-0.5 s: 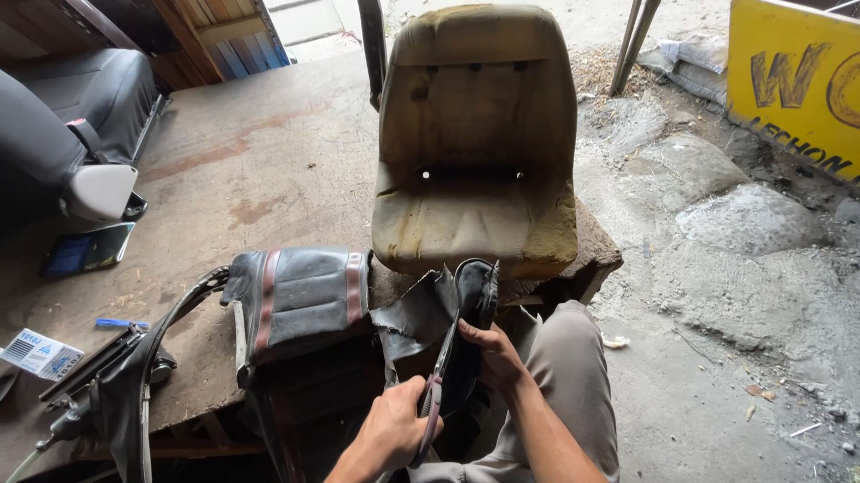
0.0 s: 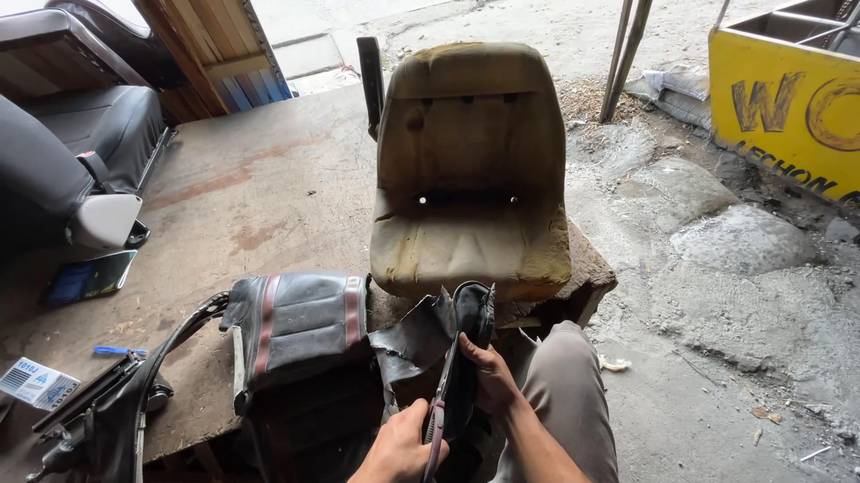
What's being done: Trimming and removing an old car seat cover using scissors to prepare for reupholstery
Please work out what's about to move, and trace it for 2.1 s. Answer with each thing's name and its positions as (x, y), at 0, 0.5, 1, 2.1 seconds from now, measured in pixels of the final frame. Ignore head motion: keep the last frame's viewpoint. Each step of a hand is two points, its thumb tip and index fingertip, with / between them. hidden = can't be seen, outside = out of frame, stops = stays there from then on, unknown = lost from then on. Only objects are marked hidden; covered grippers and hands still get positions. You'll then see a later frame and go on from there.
left hand: (437, 445)/(425, 435) (432, 442)/(420, 431) (445, 450)/(432, 443) (457, 443)/(443, 431)

